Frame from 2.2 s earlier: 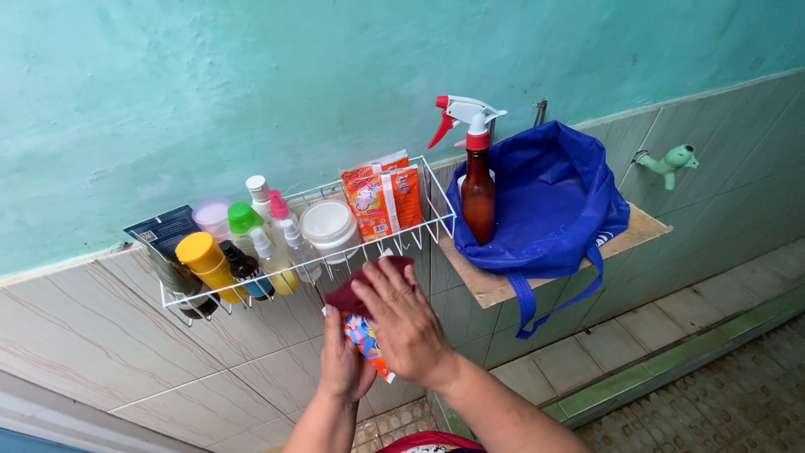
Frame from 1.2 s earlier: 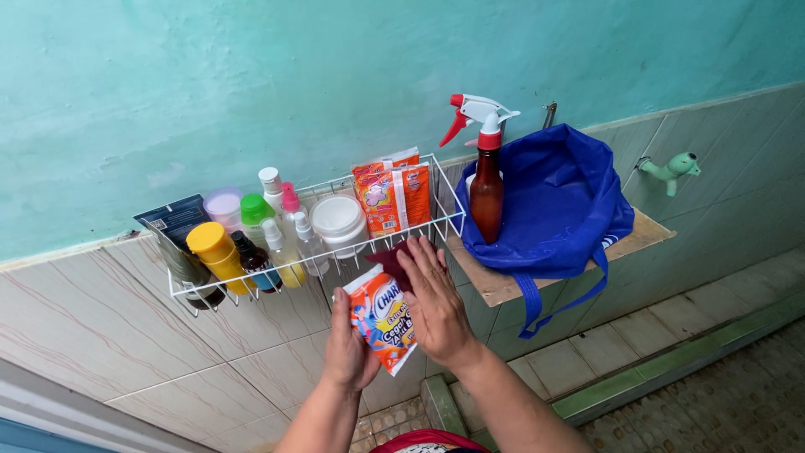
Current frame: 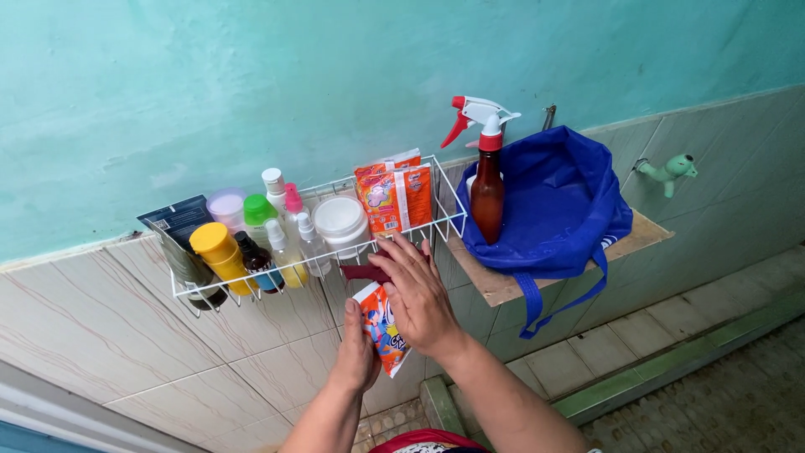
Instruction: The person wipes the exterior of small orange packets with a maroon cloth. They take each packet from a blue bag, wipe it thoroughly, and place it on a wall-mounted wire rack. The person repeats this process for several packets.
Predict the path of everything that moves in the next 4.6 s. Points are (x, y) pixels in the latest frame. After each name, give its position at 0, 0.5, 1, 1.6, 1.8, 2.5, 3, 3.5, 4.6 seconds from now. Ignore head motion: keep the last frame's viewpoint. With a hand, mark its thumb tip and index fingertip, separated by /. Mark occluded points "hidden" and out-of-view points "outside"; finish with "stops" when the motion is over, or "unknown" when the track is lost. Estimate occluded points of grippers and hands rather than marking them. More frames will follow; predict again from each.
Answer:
orange Charm packet: (387, 323) (366, 284) (371, 321) (344, 292) (349, 256) (350, 283) (318, 238) (344, 234) (392, 269)
maroon cloth: (375, 271) (352, 299) (370, 279) (353, 256) (343, 286) (349, 232) (327, 268) (321, 271) (392, 221)
left hand: (347, 303)/(394, 304) (294, 296)/(351, 275) (332, 308)/(362, 282) (332, 294)/(345, 273) (334, 282)/(350, 262) (323, 270)/(357, 256) (281, 240)/(319, 227) (309, 275)/(316, 234) (368, 252)/(395, 229)
right hand: (389, 286)/(372, 260) (351, 357)/(335, 317) (372, 318)/(360, 278) (369, 304)/(356, 259) (344, 341)/(335, 298) (363, 267)/(355, 218) (327, 316)/(324, 273) (320, 320)/(313, 275) (397, 264)/(385, 214)

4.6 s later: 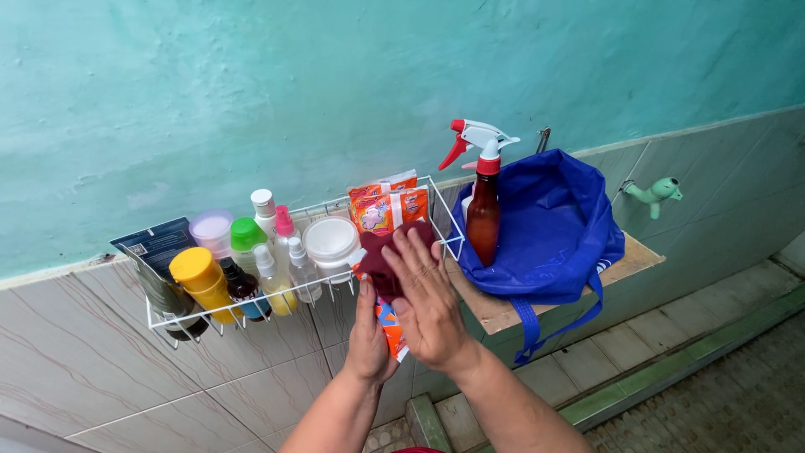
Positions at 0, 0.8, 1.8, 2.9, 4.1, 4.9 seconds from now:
orange Charm packet: (390, 303) (407, 273) (355, 260) (380, 263) (378, 261) (370, 268)
maroon cloth: (394, 257) (374, 288) (381, 279) (436, 266) (369, 283) (369, 281)
left hand: (365, 285)/(393, 259) (367, 296)/(385, 266) (312, 317)/(366, 253) (370, 279)/(363, 252) (362, 297)/(371, 267) (345, 285)/(357, 258)
right hand: (398, 303)/(387, 249) (386, 337)/(366, 291) (371, 340)/(364, 280) (421, 262)/(426, 239) (388, 305)/(370, 286) (388, 310)/(382, 270)

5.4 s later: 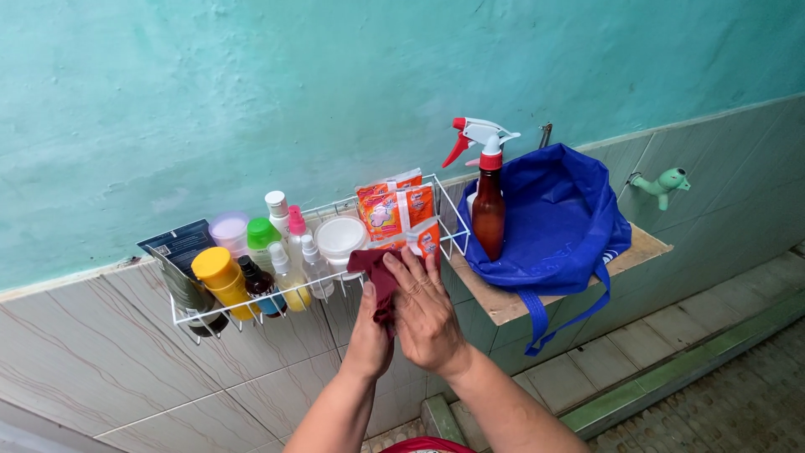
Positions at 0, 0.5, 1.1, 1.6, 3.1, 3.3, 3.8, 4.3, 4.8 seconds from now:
orange Charm packet: (401, 264) (402, 286) (401, 299) (393, 292) (368, 271) (369, 277) (376, 286) (372, 287) (401, 301)
maroon cloth: (379, 277) (382, 267) (387, 263) (396, 259) (384, 273) (390, 265) (393, 260) (392, 271) (418, 255)
left hand: (366, 287)/(396, 267) (378, 294)/(404, 277) (378, 294)/(406, 281) (370, 295)/(388, 264) (349, 285)/(361, 258) (361, 286)/(364, 267) (378, 300)/(372, 271) (369, 293)/(368, 265) (399, 310)/(400, 279)
right hand: (394, 307)/(382, 281) (404, 291)/(388, 262) (410, 283)/(391, 255) (419, 284)/(403, 250) (395, 312)/(379, 279) (403, 301)/(393, 267) (409, 292)/(398, 257) (403, 310)/(392, 270) (437, 264)/(426, 239)

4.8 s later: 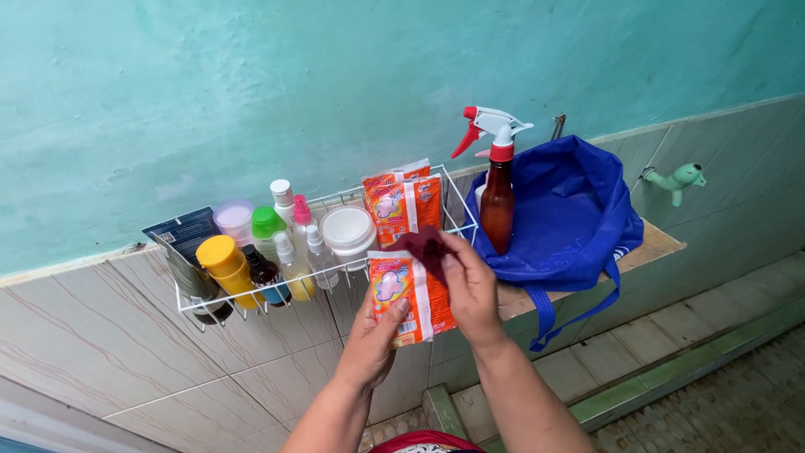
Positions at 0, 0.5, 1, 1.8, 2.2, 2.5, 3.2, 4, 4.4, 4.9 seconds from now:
orange Charm packet: (407, 296) (370, 259) (373, 253) (374, 259) (377, 257) (383, 268) (366, 267) (367, 265) (397, 270) (371, 265)
maroon cloth: (425, 250) (414, 269) (409, 277) (415, 272) (414, 282) (409, 268) (432, 311) (408, 289) (426, 307) (388, 305)
left hand: (405, 305)/(406, 273) (362, 280)/(381, 258) (378, 281)/(391, 262) (375, 282)/(386, 266) (375, 290)/(385, 269) (381, 289)/(393, 273) (380, 295)/(375, 274) (382, 299)/(381, 276) (413, 321)/(405, 288) (377, 301)/(374, 276)
right hand: (445, 260)/(434, 234) (426, 296)/(427, 287) (421, 305)/(408, 304) (422, 300)/(411, 287) (408, 310)/(391, 292) (440, 285)/(423, 265) (462, 301)/(445, 284) (434, 290)/(418, 282) (420, 312)/(419, 286) (402, 328)/(386, 299)

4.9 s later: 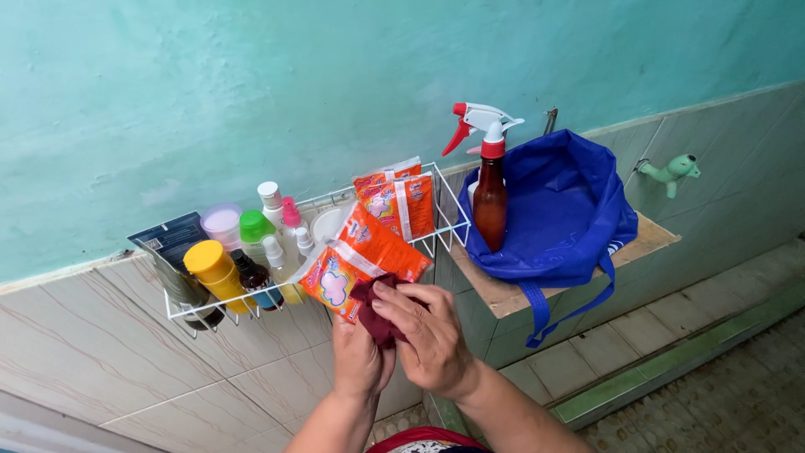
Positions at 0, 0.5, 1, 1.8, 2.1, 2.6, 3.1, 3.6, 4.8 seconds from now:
orange Charm packet: (362, 267) (369, 269) (385, 280) (389, 293) (382, 305) (336, 285) (368, 297) (338, 280) (360, 282)
maroon cloth: (379, 308) (367, 320) (384, 294) (380, 340) (382, 316) (360, 319) (367, 300) (349, 312) (371, 310)
left hand: (369, 304)/(366, 278) (359, 315)/(372, 289) (372, 317)/(388, 284) (355, 314)/(391, 288) (362, 322)/(392, 291) (304, 306)/(338, 274) (354, 311)/(383, 280) (313, 303)/(347, 273) (333, 308)/(362, 282)
right hand: (394, 331)/(376, 303) (376, 355)/(362, 323) (391, 318)/(376, 279) (390, 352)/(369, 313) (395, 328)/(374, 290) (372, 336)/(349, 304) (379, 314)/(365, 277) (359, 338)/(342, 295) (361, 344)/(341, 307)

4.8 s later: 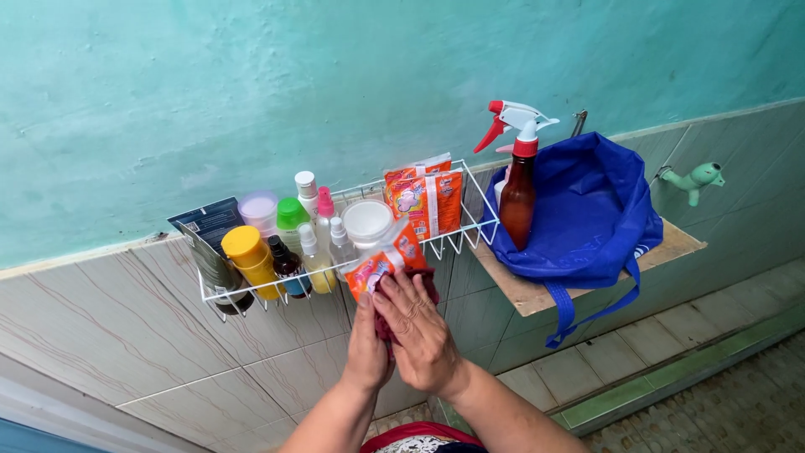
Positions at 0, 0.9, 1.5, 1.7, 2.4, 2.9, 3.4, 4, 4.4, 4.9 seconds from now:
orange Charm packet: (389, 274) (399, 285) (393, 304) (384, 296) (391, 273) (395, 282) (382, 285) (356, 263) (379, 276) (356, 276)
maroon cloth: (402, 302) (411, 296) (421, 271) (424, 268) (390, 304) (400, 284) (408, 268) (385, 301) (411, 281) (405, 279)
left hand: (362, 299)/(390, 274) (376, 305)/(405, 285) (374, 306)/(396, 288) (358, 300)/(389, 287) (348, 305)/(390, 281) (356, 300)/(394, 274) (368, 304)/(391, 272) (323, 292)/(355, 262) (358, 301)/(383, 268) (326, 293)/(353, 272)
right hand: (391, 335)/(375, 297) (399, 329)/(385, 291) (427, 289)/(419, 254) (431, 295)/(428, 260) (392, 343)/(373, 308) (397, 322)/(381, 282) (412, 309)/(401, 270) (396, 344)/(378, 308) (414, 314)/(403, 278) (414, 313)/(404, 278)

